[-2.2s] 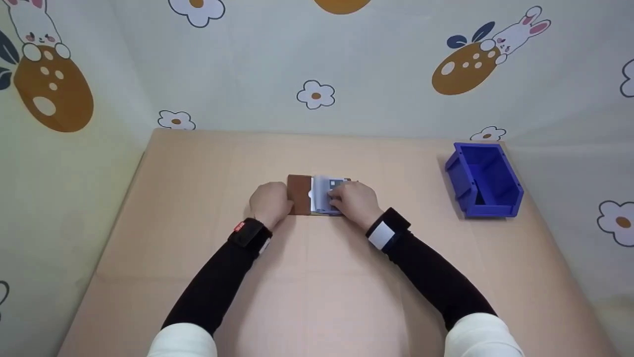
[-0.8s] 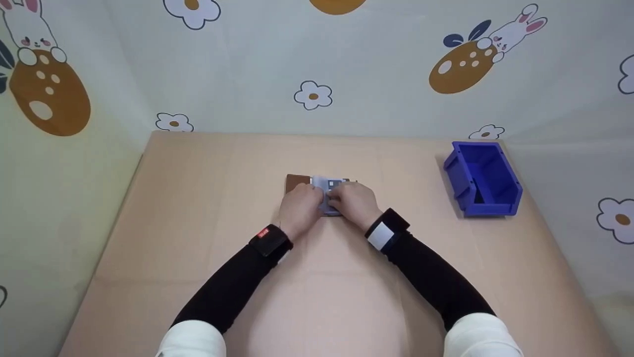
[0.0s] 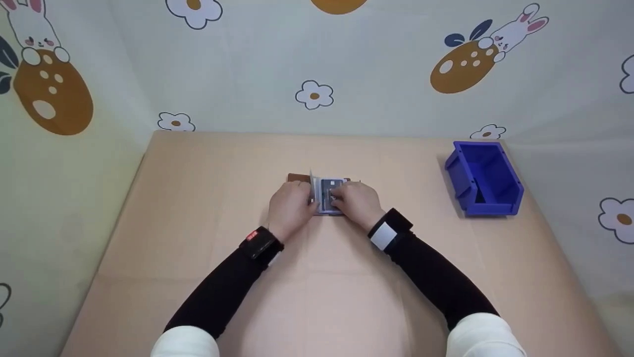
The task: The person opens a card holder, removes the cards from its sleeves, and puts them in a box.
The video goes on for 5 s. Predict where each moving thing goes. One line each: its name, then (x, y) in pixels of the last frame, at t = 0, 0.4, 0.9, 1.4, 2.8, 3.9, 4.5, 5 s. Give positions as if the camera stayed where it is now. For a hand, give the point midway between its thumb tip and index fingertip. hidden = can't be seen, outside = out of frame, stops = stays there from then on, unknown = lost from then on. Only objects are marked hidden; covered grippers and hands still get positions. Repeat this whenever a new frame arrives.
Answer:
left hand: (309, 204) (299, 206) (291, 206) (285, 207) stops
right hand: (328, 203) (329, 204) (328, 202) (329, 204) (328, 203) (341, 194) stops

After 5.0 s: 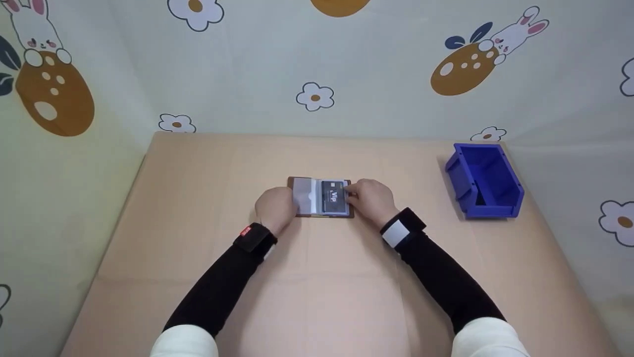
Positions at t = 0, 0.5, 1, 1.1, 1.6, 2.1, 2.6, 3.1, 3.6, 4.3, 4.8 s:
black VIP card: (333, 196) (333, 196) (333, 196) (333, 196) (333, 196) (333, 197) (333, 197) (333, 197) (328, 196) (318, 195) (311, 185)
left hand: (283, 208) (284, 207) (302, 201) (305, 201) (309, 204) (315, 208) (315, 208) (316, 208) (310, 207) (298, 204) (290, 197)

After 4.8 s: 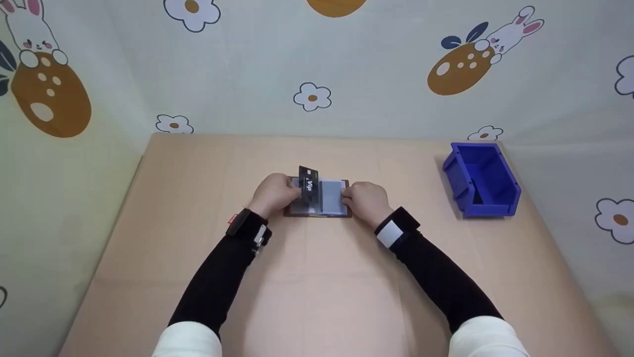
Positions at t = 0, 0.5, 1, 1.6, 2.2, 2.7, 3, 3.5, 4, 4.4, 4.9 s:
black VIP card: (309, 185) (313, 165) (312, 162) (319, 165) (321, 168) (322, 170) (323, 171) (342, 168) (391, 165) (448, 160) (489, 167)
left hand: (288, 197) (292, 180) (295, 177) (298, 181) (303, 185) (302, 187) (301, 187) (288, 193) (285, 208) stops
right hand: (338, 201) (338, 202) (340, 198) (338, 177) (330, 179) (332, 181) (333, 181) (352, 178) (402, 174) (459, 168) (500, 176)

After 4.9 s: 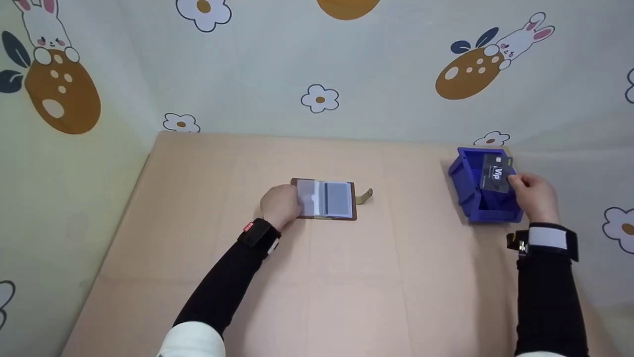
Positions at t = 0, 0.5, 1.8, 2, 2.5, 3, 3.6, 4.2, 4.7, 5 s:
black VIP card: (496, 173) (495, 186) (483, 197) stops
right hand: (507, 182) (513, 184) (413, 173) (392, 178) (359, 195) (346, 203) (344, 205) (336, 205) (330, 205) (329, 204)

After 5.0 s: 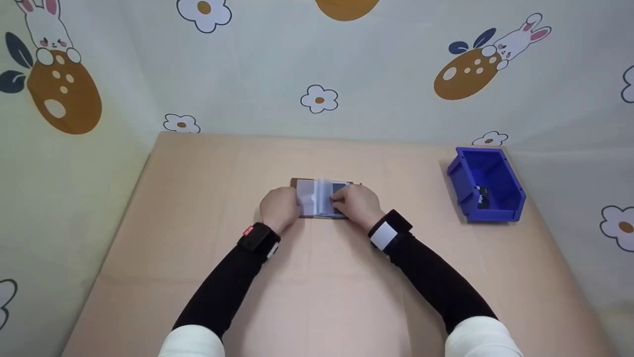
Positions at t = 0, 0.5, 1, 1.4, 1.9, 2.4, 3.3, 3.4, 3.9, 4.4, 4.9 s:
left hand: (291, 212) (300, 207) (312, 210) (313, 208) (310, 209) (297, 211) (287, 210) stops
right hand: (328, 204) (328, 204) (328, 204) (328, 204) (330, 203) (331, 203) (330, 203) (330, 203) (330, 203) (341, 196) (345, 199)

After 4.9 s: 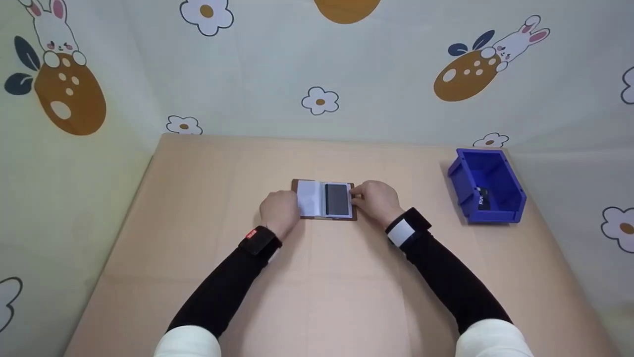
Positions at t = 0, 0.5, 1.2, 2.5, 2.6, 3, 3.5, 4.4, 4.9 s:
dark gray card with black stripe: (337, 199) (337, 199) (337, 199) (336, 200) (336, 200) (336, 199) (336, 199) (326, 198) (318, 197)
left hand: (286, 210) (287, 210) (290, 207) (316, 209) (316, 209) (317, 209) (317, 210) (306, 208) (298, 207)

